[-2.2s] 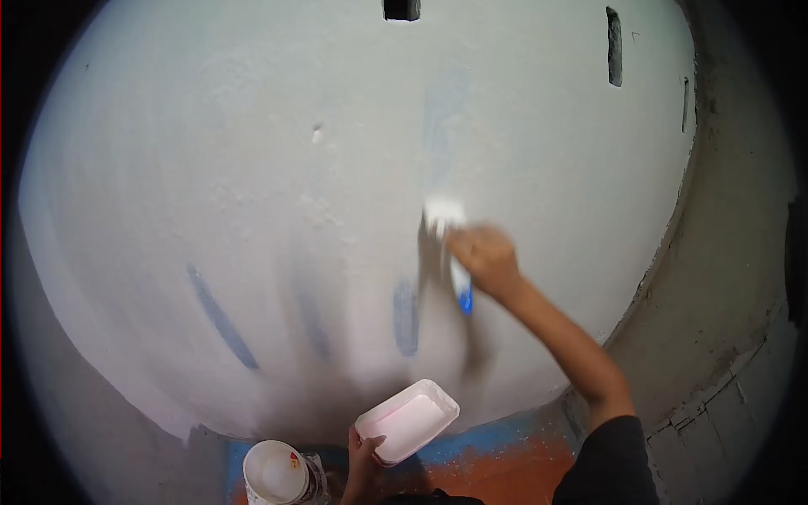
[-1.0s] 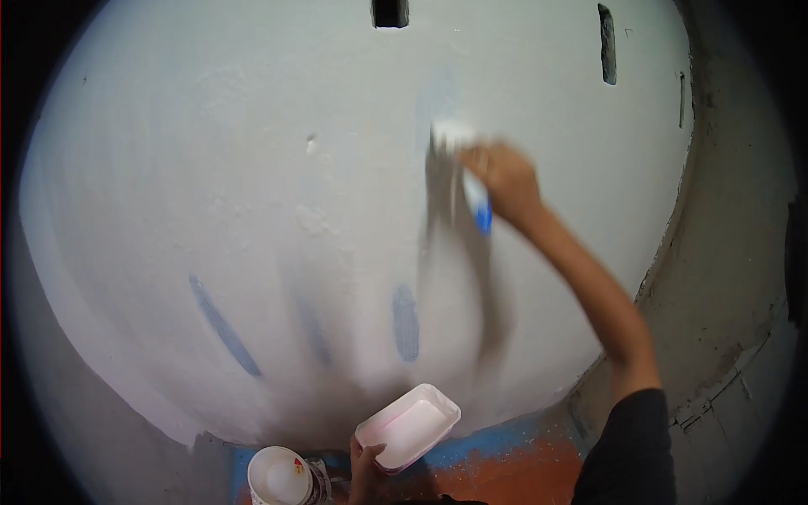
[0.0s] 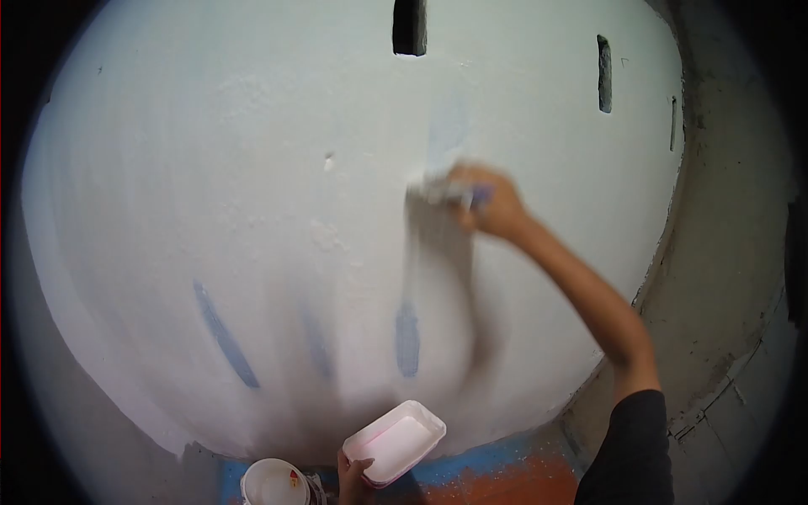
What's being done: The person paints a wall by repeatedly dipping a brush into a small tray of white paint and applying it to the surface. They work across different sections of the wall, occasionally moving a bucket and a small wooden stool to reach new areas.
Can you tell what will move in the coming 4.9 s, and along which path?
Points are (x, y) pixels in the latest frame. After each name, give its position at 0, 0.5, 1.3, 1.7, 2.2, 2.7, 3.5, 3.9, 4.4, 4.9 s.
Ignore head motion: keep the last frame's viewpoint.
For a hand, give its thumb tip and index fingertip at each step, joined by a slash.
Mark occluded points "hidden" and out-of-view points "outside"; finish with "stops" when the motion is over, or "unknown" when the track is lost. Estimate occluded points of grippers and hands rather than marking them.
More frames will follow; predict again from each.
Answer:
paintbrush with blue and white handle: (451, 192) (439, 281) (425, 250) (419, 230) (441, 80) (442, 87) (425, 191) (431, 203) (402, 308) (385, 296)
small white rectangular paint tray: (394, 443) (392, 445) (397, 442) (396, 442) (401, 434) (402, 431) (398, 428) (400, 425) (396, 420) (393, 417)
left hand: (367, 458)/(354, 438) (364, 459)/(351, 440) (374, 463)/(362, 444) (370, 462)/(359, 442) (375, 457)/(364, 436) (377, 454)/(364, 433) (376, 453)/(359, 432) (381, 450)/(362, 432) (380, 446)/(358, 428) (379, 444)/(354, 428)
right hand: (456, 206)/(440, 189) (446, 281)/(428, 269) (434, 247)/(420, 233) (422, 223)/(406, 211) (441, 89)/(439, 78) (437, 96)/(432, 86) (431, 187)/(418, 173) (434, 210)/(427, 192) (411, 306)/(398, 294) (391, 292)/(381, 281)

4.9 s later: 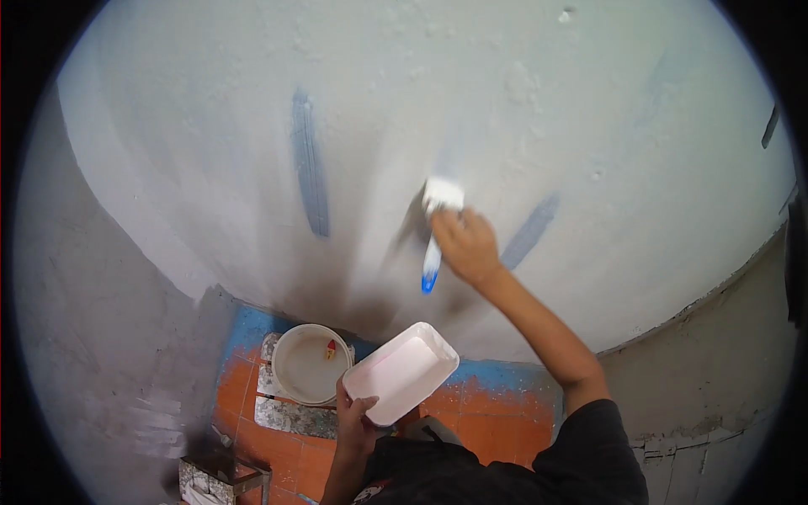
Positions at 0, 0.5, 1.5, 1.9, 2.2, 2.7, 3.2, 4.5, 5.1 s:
paintbrush with blue and white handle: (437, 232) (485, 143) (483, 336) (563, 346) (608, 355) (621, 343) (718, 223) (756, 193) (780, 180)
small white rectangular paint tray: (401, 372) (386, 368) (432, 355) (497, 365) (548, 371) (565, 374) (570, 363) (568, 374) (537, 370)
left hand: (374, 400)/(359, 370) (360, 397)/(345, 367) (408, 378)/(392, 337) (476, 385)/(457, 346) (530, 392)/(513, 358) (551, 395)/(536, 366) (556, 386)/(539, 354) (549, 398)/(540, 366) (513, 388)/(500, 358)
right hand: (446, 229)/(437, 214) (489, 140)/(486, 120) (469, 344)/(474, 331) (549, 345)/(550, 339) (602, 347)/(601, 351) (619, 335)/(616, 335) (716, 222)/(724, 210) (752, 195)/(757, 180) unknown

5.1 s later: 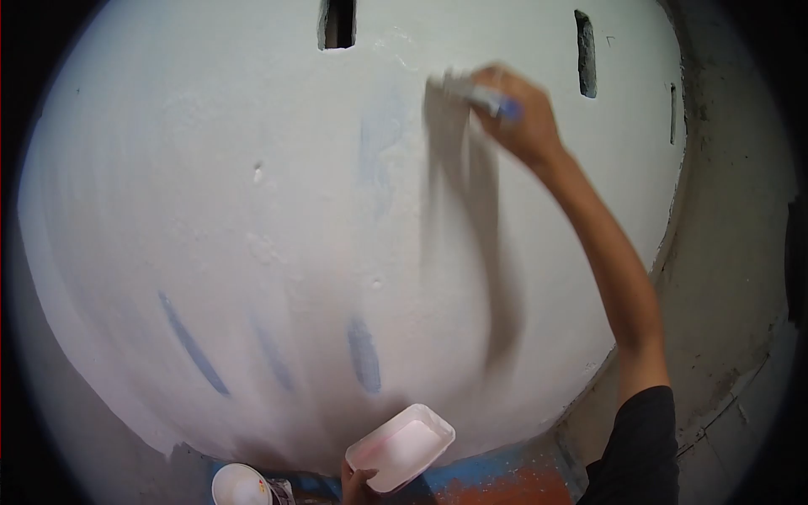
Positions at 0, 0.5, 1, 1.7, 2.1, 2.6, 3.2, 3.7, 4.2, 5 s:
paintbrush with blue and white handle: (473, 95) (486, 39) (449, 342) (421, 302) (394, 370) (368, 333) (365, 327) (362, 333) (373, 401) (366, 345)
small white rectangular paint tray: (400, 448) (398, 451) (388, 457) (366, 456) (355, 467) (358, 496) outside (306, 503) outside outside
left hand: (370, 468)/(357, 444) (369, 469)/(356, 446) (363, 483)/(352, 458) (342, 482)/(331, 460) (332, 497)/(320, 474) outside outside outside/(273, 502) outside/(269, 502) outside
right hand: (472, 103)/(462, 83) (483, 51)/(475, 32) (453, 345)/(441, 330) (424, 303)/(410, 285) (399, 368)/(388, 357) (375, 329)/(361, 316) (371, 326)/(358, 309) (364, 332)/(352, 311) (377, 399)/(365, 387) (371, 350)/(357, 333)

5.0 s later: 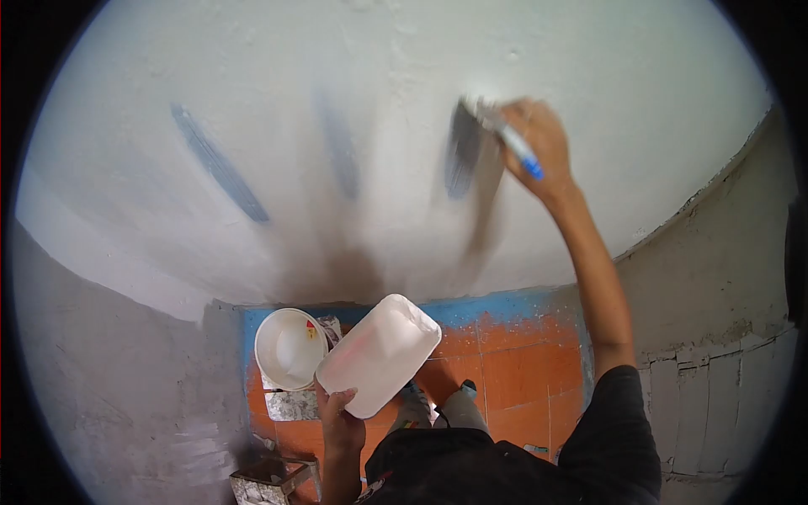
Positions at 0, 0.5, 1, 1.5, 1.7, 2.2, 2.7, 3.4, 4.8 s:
paintbrush with blue and white handle: (501, 130) (458, 248) (461, 305) (554, 298) (584, 285) (614, 277) (604, 270) (601, 143) (587, 175)
small white rectangular paint tray: (379, 355) (374, 360) (410, 338) (483, 333) (513, 328) (542, 331) (539, 319) (510, 301) (493, 297)
left hand: (349, 393)/(337, 359) (346, 398)/(334, 364) (388, 372)/(368, 332) (463, 367)/(438, 324) (492, 365)/(467, 325) (525, 366)/(500, 332) (521, 355)/(497, 320) (486, 335)/(466, 300) (465, 333)/(449, 295)
right hand: (505, 137)/(493, 112) (460, 246)/(450, 234) (447, 321)/(450, 308) (536, 307)/(541, 293) (571, 284)/(575, 288) (604, 270)/(602, 277) (600, 262)/(597, 263) (603, 146)/(601, 128) (590, 174)/(582, 159)

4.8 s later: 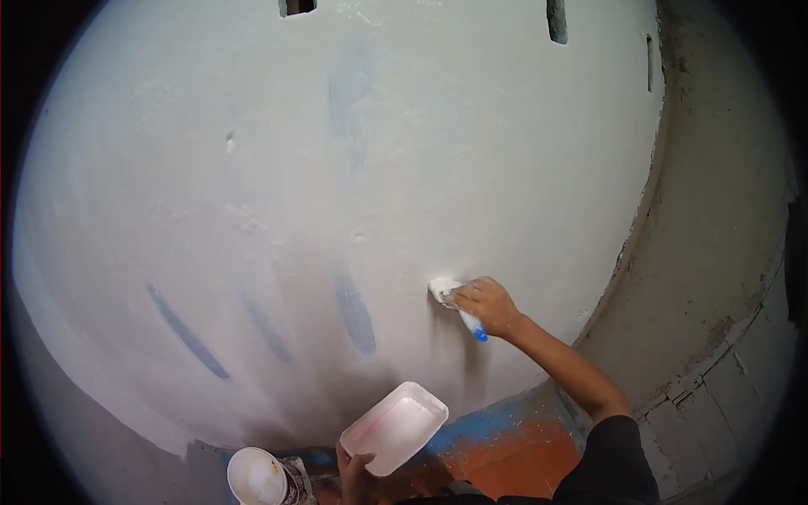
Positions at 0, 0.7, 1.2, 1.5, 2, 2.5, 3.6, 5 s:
paintbrush with blue and white handle: (461, 306) (449, 299) (451, 175) (450, 167) (421, 300) (414, 237) (380, 139) (373, 165)
left hand: (370, 458)/(358, 430) (368, 456)/(356, 428) (368, 453)/(353, 429) (369, 460)/(355, 433) (369, 462)/(357, 436) (375, 470)/(358, 447) (383, 470)/(363, 446) (382, 467)/(364, 443)
right hand: (465, 304)/(452, 293) (453, 298)/(440, 287) (452, 172)/(443, 155) (455, 179)/(439, 163) (425, 294)/(411, 286) (417, 227)/(402, 216) (387, 144)/(371, 124) (374, 156)/(365, 150)

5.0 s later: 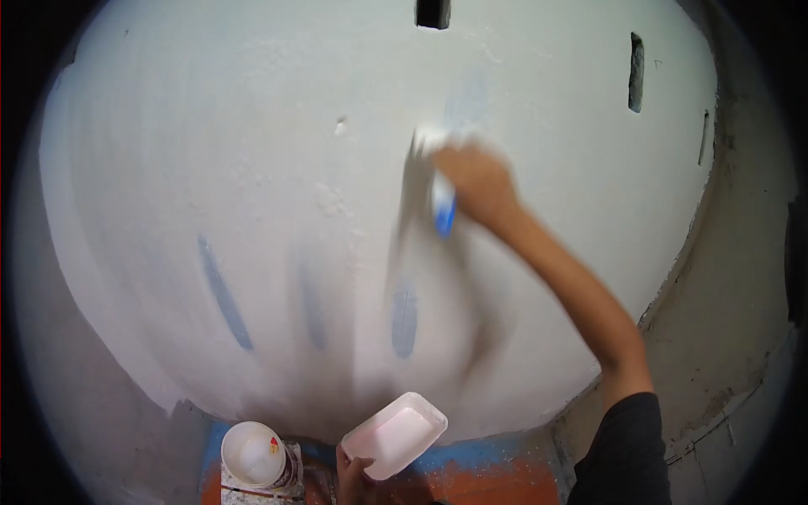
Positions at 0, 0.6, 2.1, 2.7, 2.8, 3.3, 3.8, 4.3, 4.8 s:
paintbrush with blue and white handle: (442, 179) (512, 10) (569, 50) (584, 89) (591, 81) (561, 194) (537, 301) (583, 208) (619, 131)
small white rectangular paint tray: (394, 436) (395, 433) hidden (443, 427) (449, 426) (463, 428) (478, 433) (491, 438) (490, 432)
right hand: (444, 172)/(439, 165) (497, 22)/(502, 13) (555, 53)/(554, 45) (581, 100)/(579, 85) (587, 94)/(584, 80) (567, 205)/(562, 193) (544, 296)/(535, 286) (588, 208)/(583, 194) (614, 136)/(614, 126)

